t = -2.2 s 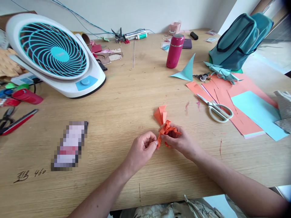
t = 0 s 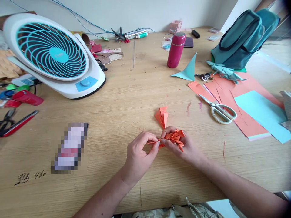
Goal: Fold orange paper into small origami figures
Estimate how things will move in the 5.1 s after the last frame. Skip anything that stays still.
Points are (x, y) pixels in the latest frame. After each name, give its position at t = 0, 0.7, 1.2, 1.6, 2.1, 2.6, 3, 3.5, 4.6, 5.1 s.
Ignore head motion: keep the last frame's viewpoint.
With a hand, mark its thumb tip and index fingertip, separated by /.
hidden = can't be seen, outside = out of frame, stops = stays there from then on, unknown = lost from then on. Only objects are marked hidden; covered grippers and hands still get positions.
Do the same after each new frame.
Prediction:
right hand: (159, 143)/(164, 141) (164, 136)/(162, 138) (157, 147)/(161, 140) (163, 144)/(165, 141) (165, 142)/(165, 142) (164, 142)/(164, 140) (164, 142)/(165, 141) (162, 141)/(164, 140) (159, 144)/(163, 137) (160, 144)/(164, 137)

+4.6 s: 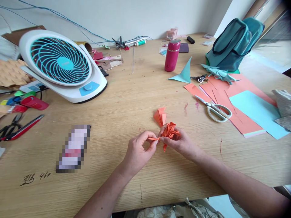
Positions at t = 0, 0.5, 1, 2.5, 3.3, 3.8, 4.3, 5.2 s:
left hand: (154, 141)/(156, 142) (154, 140)/(157, 143) (153, 140)/(157, 144) (152, 139)/(156, 142) (154, 140)/(159, 142) (155, 142)/(162, 139) (155, 142)/(162, 141) (155, 142)/(160, 144)

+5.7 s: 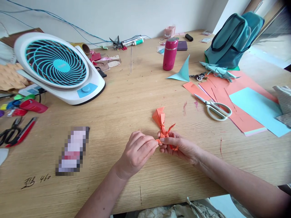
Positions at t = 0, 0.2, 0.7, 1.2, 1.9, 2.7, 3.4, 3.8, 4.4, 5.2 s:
left hand: (154, 145)/(158, 145) (153, 145)/(159, 145) (154, 144)/(158, 145) (156, 144)/(160, 144) (153, 142)/(157, 142) (154, 138)/(154, 143) (155, 139)/(154, 146) (155, 140)/(155, 148) stops
right hand: (160, 140)/(158, 137) (160, 141)/(158, 138) (159, 144)/(158, 139) (158, 143)/(158, 140) (157, 143)/(159, 138) (158, 144)/(159, 140) (155, 145)/(157, 137) (159, 143)/(162, 139) (157, 145)/(159, 144) (155, 144)/(161, 146)

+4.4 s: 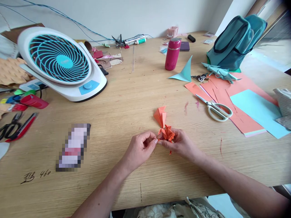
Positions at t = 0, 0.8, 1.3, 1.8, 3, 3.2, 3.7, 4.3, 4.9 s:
orange origami figure with thin legs: (167, 134) (166, 137) (165, 136) (165, 137) (171, 130) (170, 131) (170, 130) (166, 130) (172, 129)
left hand: (157, 140)/(155, 145) (156, 141)/(155, 144) (158, 138)/(155, 143) (157, 138)/(156, 143) (159, 140)/(159, 141) (157, 139)/(158, 142) (156, 139)/(157, 142) (156, 139)/(156, 143) (160, 141)/(159, 139)
right hand: (158, 143)/(160, 142) (156, 142)/(162, 144) (157, 142)/(162, 144) (158, 141)/(162, 144) (160, 138)/(163, 140) (159, 139)/(162, 141) (159, 138)/(161, 138) (164, 133)/(158, 134) (164, 133)/(162, 132)

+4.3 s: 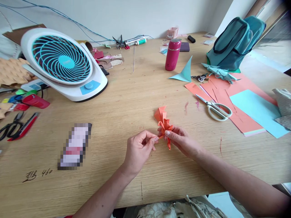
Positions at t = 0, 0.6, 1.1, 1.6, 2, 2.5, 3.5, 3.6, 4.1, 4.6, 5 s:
orange origami figure with thin legs: (166, 130) (172, 128) (167, 131) (163, 138) (162, 137) (145, 131) (148, 135) (148, 135) (148, 134) stops
left hand: (156, 138)/(156, 142) (161, 140)/(159, 139) (152, 132)/(154, 133) (162, 138)/(163, 134) (165, 143)/(165, 142) (151, 134)/(150, 133) (157, 140)/(159, 140) (157, 140)/(158, 140) (158, 137)/(157, 141) (157, 136)/(156, 142) (156, 132)/(157, 141)
right hand: (165, 132)/(158, 133) (164, 132)/(162, 131) (165, 126)/(157, 131) (157, 144)/(160, 144) (160, 139)/(153, 139) (164, 140)/(159, 138) (165, 141)/(160, 143) (164, 141)/(160, 143) (164, 141)/(160, 142) (163, 142)/(160, 141) (164, 139)/(160, 141)

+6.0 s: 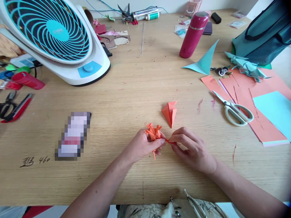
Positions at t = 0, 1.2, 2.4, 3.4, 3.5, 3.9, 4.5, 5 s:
orange origami figure with thin legs: (155, 133) (154, 136) (156, 138) (157, 139) (156, 136) (154, 132) (154, 135) (153, 132)
left hand: (167, 141)/(165, 143) (170, 139)/(168, 141) (170, 142)/(168, 139) (166, 139)/(167, 140) (166, 138)/(166, 140) (170, 139)/(166, 140) (168, 138)/(168, 141) (167, 135)/(169, 137)
right hand: (173, 142)/(168, 144) (174, 139)/(174, 142) (169, 136)/(170, 142) (169, 137)/(171, 139) (170, 137)/(171, 137) (168, 139)/(169, 141) (170, 138)/(172, 140) (174, 137)/(172, 139)

